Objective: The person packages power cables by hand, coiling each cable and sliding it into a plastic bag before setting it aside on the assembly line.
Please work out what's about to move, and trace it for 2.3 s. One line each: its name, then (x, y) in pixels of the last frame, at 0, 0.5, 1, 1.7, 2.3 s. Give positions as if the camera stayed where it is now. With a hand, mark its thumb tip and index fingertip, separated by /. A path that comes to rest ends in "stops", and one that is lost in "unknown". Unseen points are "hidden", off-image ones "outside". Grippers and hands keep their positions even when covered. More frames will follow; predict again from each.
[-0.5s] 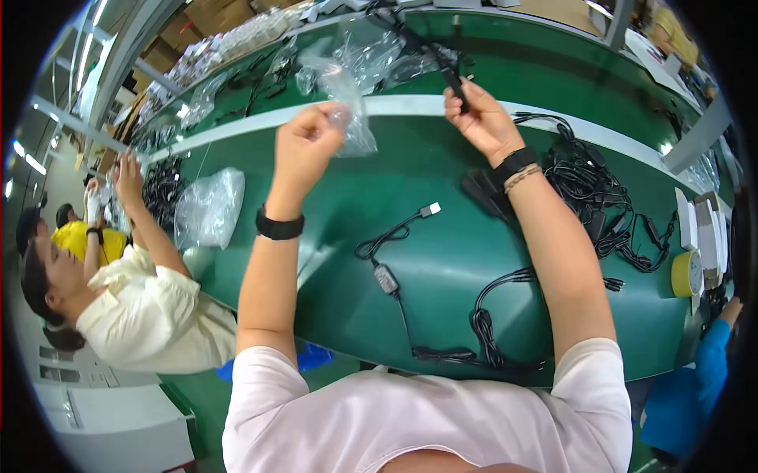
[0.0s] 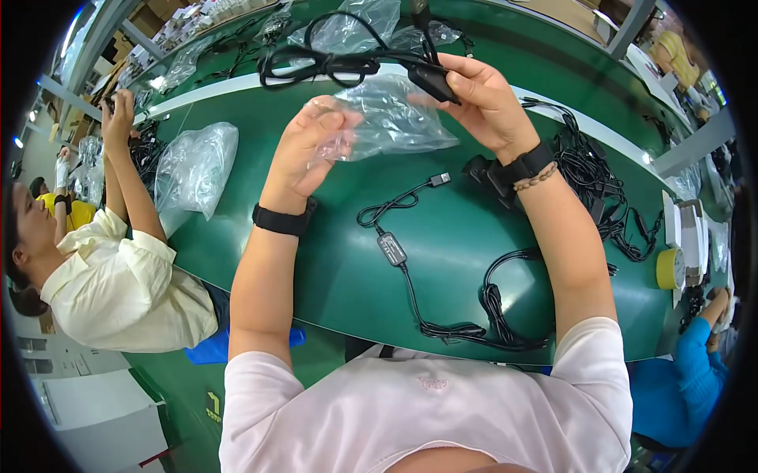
coiled black power cable with adapter: (370, 61) (362, 97) (384, 74) (378, 98) (370, 114)
small clear plastic bag: (386, 119) (295, 97) (272, 97) (272, 163) (272, 163)
left hand: (340, 119)/(339, 106) (304, 98)/(283, 104) (296, 97)/(302, 88) (318, 111)/(300, 138) (300, 102)/(304, 117)
right hand: (452, 75)/(430, 61) (438, 83)/(421, 68) (454, 78)/(446, 57) (440, 91)/(431, 69) (418, 110)/(407, 96)

